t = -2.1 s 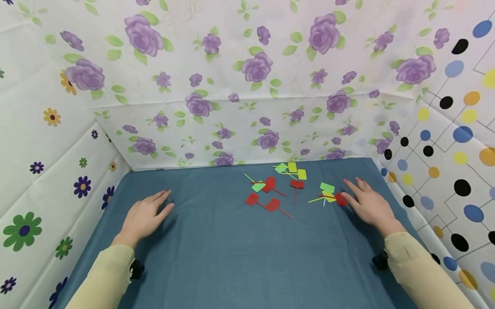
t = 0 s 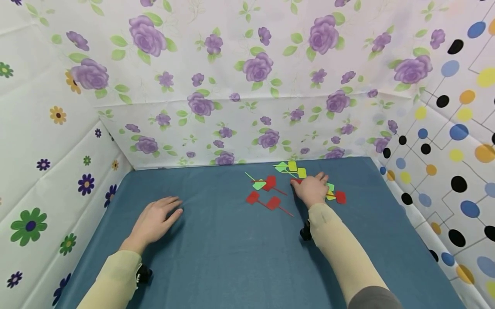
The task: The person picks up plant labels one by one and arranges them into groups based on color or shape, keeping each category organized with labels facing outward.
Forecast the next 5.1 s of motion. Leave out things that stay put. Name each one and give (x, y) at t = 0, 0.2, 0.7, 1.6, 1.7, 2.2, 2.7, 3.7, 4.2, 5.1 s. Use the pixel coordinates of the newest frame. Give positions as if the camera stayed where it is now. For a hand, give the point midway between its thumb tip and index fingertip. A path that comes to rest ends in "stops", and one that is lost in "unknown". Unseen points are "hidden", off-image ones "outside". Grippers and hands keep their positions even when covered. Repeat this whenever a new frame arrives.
red plant label: (296, 182) (296, 182) (296, 181) (300, 178) (300, 177) (267, 176) (219, 188) (177, 207) (177, 208) (179, 211)
right hand: (297, 184) (298, 182) (297, 183) (296, 185) (297, 183) (267, 180) (222, 190) (180, 208) (180, 208) (185, 214)

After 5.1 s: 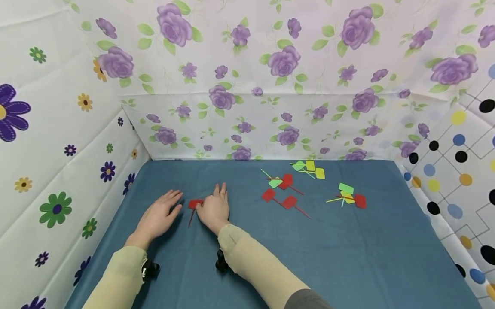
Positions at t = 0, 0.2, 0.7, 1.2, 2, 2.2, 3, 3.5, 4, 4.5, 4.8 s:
left hand: (181, 199) (181, 199) (185, 202) (193, 210) (196, 211) unknown
right hand: (200, 207) (200, 208) (203, 202) (217, 201) (240, 205) (243, 204) (275, 193) (289, 195) stops

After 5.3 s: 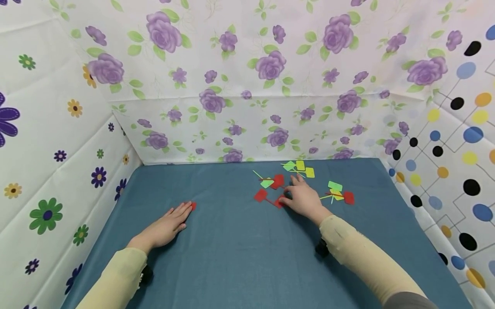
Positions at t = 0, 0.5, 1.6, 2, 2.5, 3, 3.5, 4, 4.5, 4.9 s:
red plant label: (279, 202) (279, 200) (280, 200) (281, 199) (285, 201) (287, 198) (275, 200) (255, 199) (233, 201) (220, 201)
right hand: (278, 197) (277, 205) (278, 203) (280, 202) (285, 197) (287, 196) (279, 198) (256, 199) (236, 201) (226, 202)

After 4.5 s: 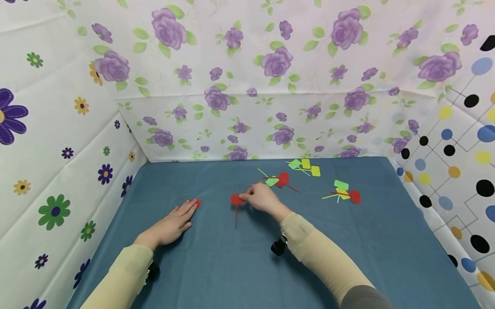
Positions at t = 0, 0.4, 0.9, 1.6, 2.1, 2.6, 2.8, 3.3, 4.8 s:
red plant label: (237, 199) (224, 199) (216, 199) (211, 201) (210, 202) stops
right hand: (241, 199) (230, 200) (223, 197) (215, 197) stops

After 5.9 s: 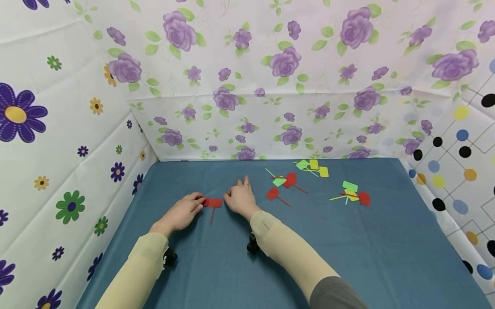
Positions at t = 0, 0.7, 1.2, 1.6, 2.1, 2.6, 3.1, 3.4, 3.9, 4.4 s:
left hand: (203, 200) (213, 206) (217, 207) stops
right hand: (225, 198) (232, 196) (248, 202) (249, 204) (248, 204) (252, 203) (254, 200) (255, 200) (261, 196) (273, 187)

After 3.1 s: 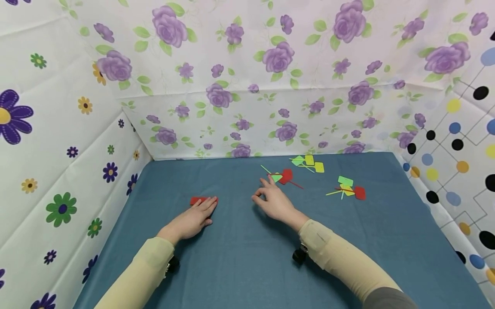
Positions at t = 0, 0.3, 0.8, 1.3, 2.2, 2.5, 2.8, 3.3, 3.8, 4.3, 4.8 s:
right hand: (250, 198) (251, 198) (257, 194) (269, 184) (269, 184) (266, 185) stops

